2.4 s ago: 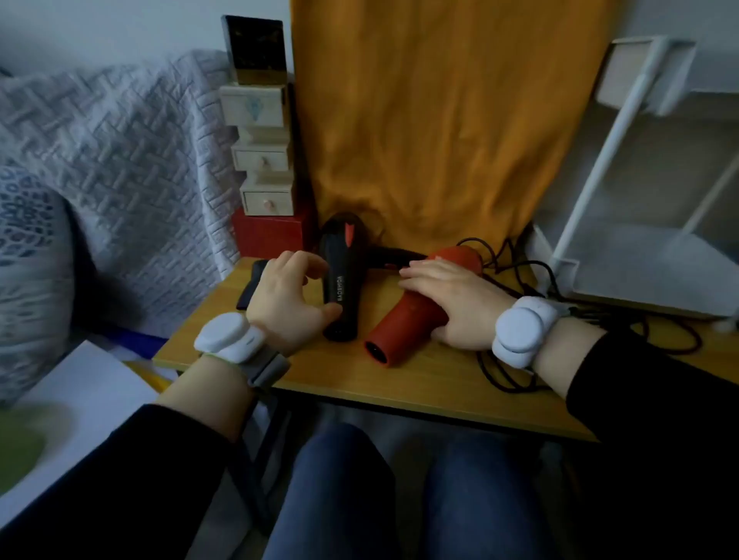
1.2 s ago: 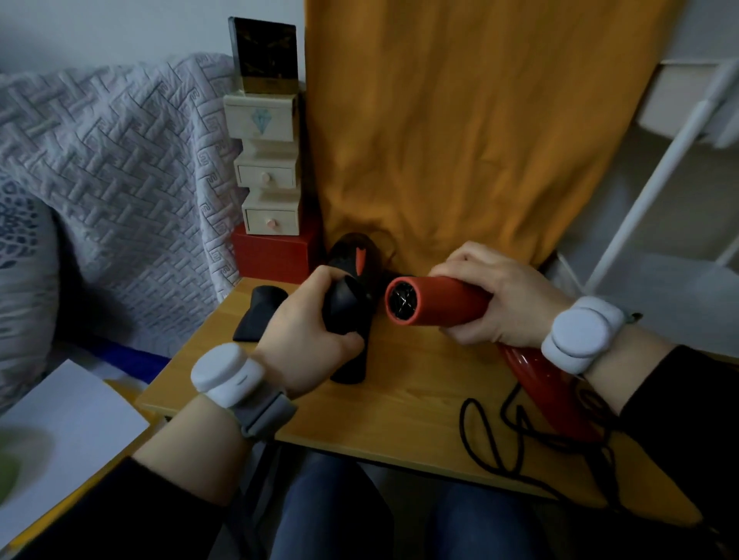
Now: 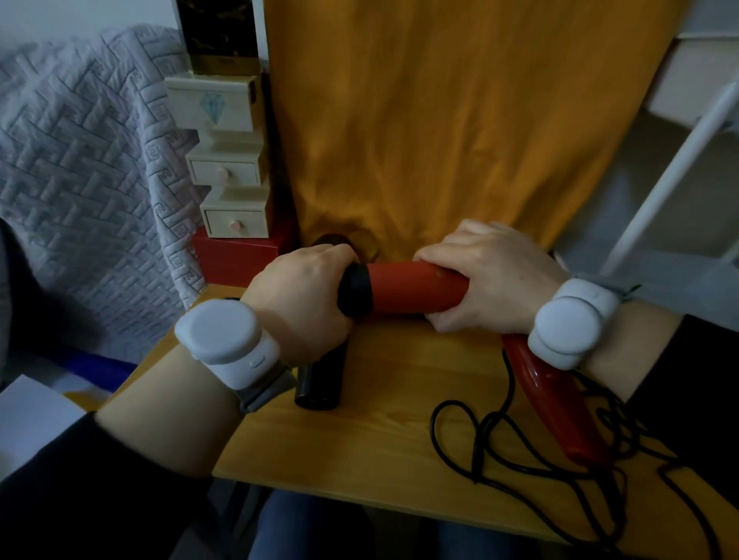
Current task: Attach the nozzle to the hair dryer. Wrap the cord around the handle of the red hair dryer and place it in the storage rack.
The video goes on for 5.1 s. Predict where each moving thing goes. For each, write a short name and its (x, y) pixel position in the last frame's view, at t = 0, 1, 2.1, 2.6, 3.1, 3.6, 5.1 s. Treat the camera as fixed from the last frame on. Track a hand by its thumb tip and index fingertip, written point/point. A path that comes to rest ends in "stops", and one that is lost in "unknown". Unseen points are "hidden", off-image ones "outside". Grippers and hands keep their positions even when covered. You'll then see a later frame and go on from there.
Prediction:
red hair dryer: (456, 289) (433, 292) (457, 222) (431, 167) (268, 160) (287, 161) (297, 136)
black hair dryer nozzle: (352, 290) (353, 294) (314, 288) (278, 378) (255, 376) (304, 372) (340, 353)
black power cord: (508, 450) (508, 450) (508, 450) (508, 450) (463, 247) (433, 232) (459, 204)
left hand: (347, 301)/(359, 270) (341, 295)/(350, 268) (334, 302)/(317, 270) (430, 263)/(378, 237) (320, 233)/(291, 239) (341, 226)/(328, 245) (349, 199)/(344, 218)
right hand: (423, 318)/(412, 275) (406, 324)/(410, 286) (502, 320)/(514, 280) (510, 260)/(499, 212) (517, 287)/(487, 261) (407, 246)/(415, 243) (486, 106)/(485, 127)

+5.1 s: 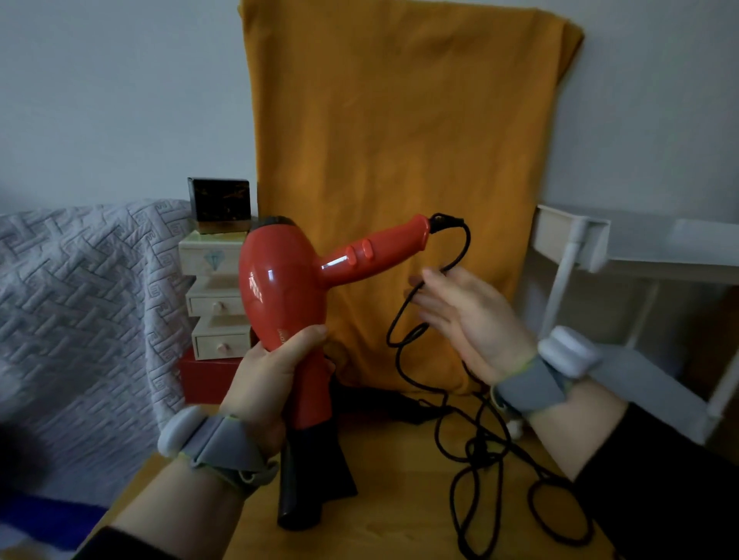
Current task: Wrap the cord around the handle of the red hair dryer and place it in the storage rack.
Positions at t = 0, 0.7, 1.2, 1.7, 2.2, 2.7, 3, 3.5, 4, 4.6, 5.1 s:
red hair dryer: (286, 289) (321, 303) (328, 275) (311, 277) (339, 299) (345, 306) (363, 310) (385, 313) (357, 293) (352, 301) (367, 320)
black hair dryer nozzle: (322, 464) (389, 472) (379, 459) (346, 429) (347, 440) (347, 448) (350, 452) (390, 468) (378, 453) (346, 462) (340, 496)
black power cord: (406, 333) (425, 324) (433, 315) (427, 336) (419, 372) (473, 334) (508, 320) (517, 342) (461, 331) (465, 308) (467, 349)
left hand: (327, 334)/(321, 343) (367, 330)/(276, 290) (379, 300)/(284, 255) (359, 306)/(278, 264) (383, 331)/(305, 273) (385, 354)/(321, 279) (385, 368)/(345, 285) (395, 377)/(393, 315) (397, 338)/(341, 281) (388, 347)/(328, 277) (374, 387)/(367, 311)
right hand: (416, 270)/(421, 270) (414, 236)/(413, 254) (434, 224)/(425, 245) (400, 345)/(417, 322) (410, 348)/(432, 360) (445, 310)/(436, 302) (476, 283)/(495, 282) (460, 292)/(481, 311) (415, 370)/(416, 366) (434, 314)/(435, 335) (455, 297)/(449, 307)

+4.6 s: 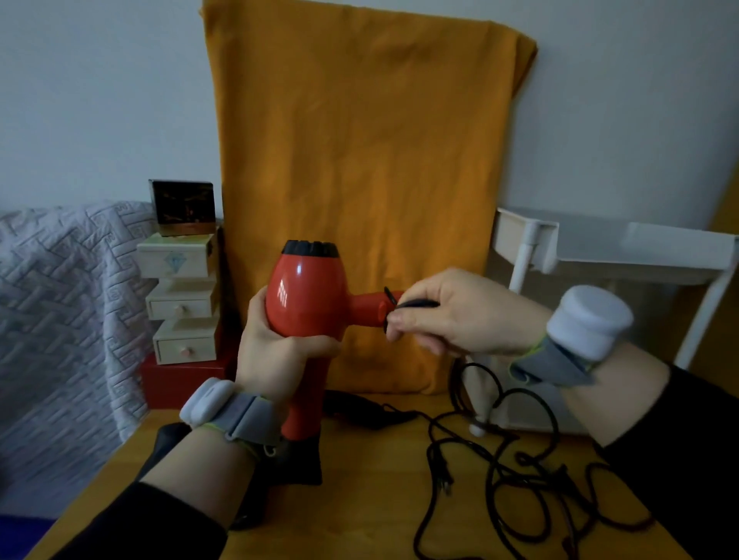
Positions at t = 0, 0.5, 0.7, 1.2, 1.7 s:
red hair dryer: (309, 303) (323, 321) (313, 306) (291, 284) (318, 304)
black hair dryer nozzle: (299, 462) (290, 495) (309, 490) (308, 455) (279, 473)
black power cord: (410, 307) (414, 347) (403, 321) (375, 298) (394, 323)
left hand: (343, 348)/(287, 279) (325, 386)/(327, 313) (326, 368)/(327, 311) (332, 322)/(273, 277) (343, 361)/(297, 280)
right hand: (384, 314)/(386, 334) (406, 297)/(403, 307) (405, 377)/(393, 381) (361, 372)/(359, 371) (376, 283)/(383, 289)

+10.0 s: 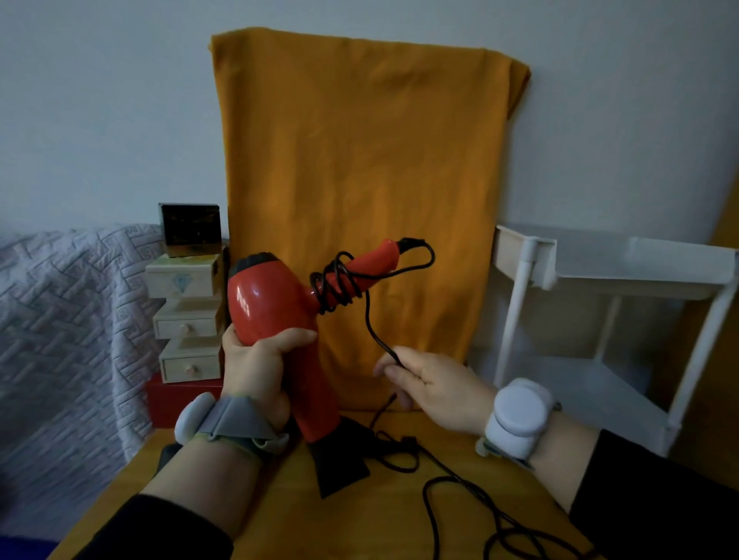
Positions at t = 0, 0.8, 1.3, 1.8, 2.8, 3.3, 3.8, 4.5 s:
red hair dryer: (274, 307) (313, 337) (321, 344) (306, 328) (317, 336) (320, 340) (299, 330) (285, 335)
black hair dryer nozzle: (337, 462) (288, 513) (290, 520) (313, 517) (290, 511) (292, 519) (312, 516) (323, 507)
black power cord: (341, 285) (384, 350) (390, 368) (373, 328) (391, 356) (395, 363) (372, 329) (357, 319)
left hand: (317, 331)/(261, 305) (328, 397)/(301, 325) (319, 387)/(329, 357) (308, 379)/(325, 345) (340, 382)/(313, 308) (319, 400)/(330, 354) (313, 397)/(322, 344) (313, 390)/(282, 325)
right hand: (385, 364)/(373, 373) (393, 303)/(392, 301) (401, 327)/(386, 333) (394, 363)/(385, 387) (390, 337)/(393, 329) (409, 326)/(409, 325) (423, 338)/(425, 356) (463, 335)/(448, 309)

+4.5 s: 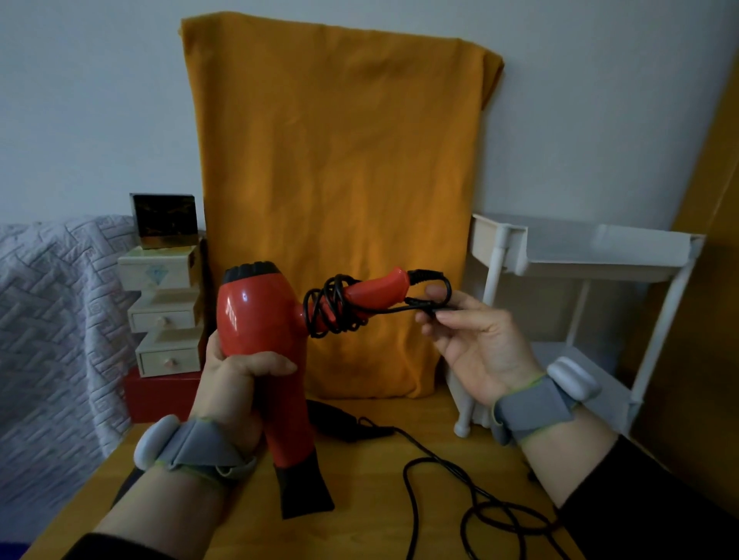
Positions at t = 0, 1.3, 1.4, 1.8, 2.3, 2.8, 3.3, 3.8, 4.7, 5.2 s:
red hair dryer: (263, 323) (260, 330) (261, 329) (272, 333) (305, 373) (308, 457) (303, 463) (306, 466) stops
black hair dryer nozzle: (304, 488) (307, 472) (308, 474) (331, 471) (398, 474) (437, 510) (431, 503) (433, 503) (432, 491) (434, 492)
black power cord: (335, 306) (340, 310) (341, 310) (348, 307) (340, 315) (311, 376) (306, 389) (307, 393) stops
left hand: (292, 376)/(261, 314) (305, 381)/(244, 317) (305, 382)/(246, 317) (316, 379)/(260, 319) (319, 346)/(245, 253) (305, 338)/(290, 298) (321, 373)/(286, 316) (321, 371)/(283, 322) (329, 362)/(313, 340) (330, 369)/(305, 326)
right hand: (437, 319)/(423, 294) (432, 300)/(428, 289) (433, 301)/(430, 290) (435, 291)/(438, 279) (415, 264)/(422, 255) (343, 306)/(336, 298) (333, 310)/(330, 303) (333, 312)/(327, 302) (317, 335)/(316, 303) (306, 291)/(313, 280)

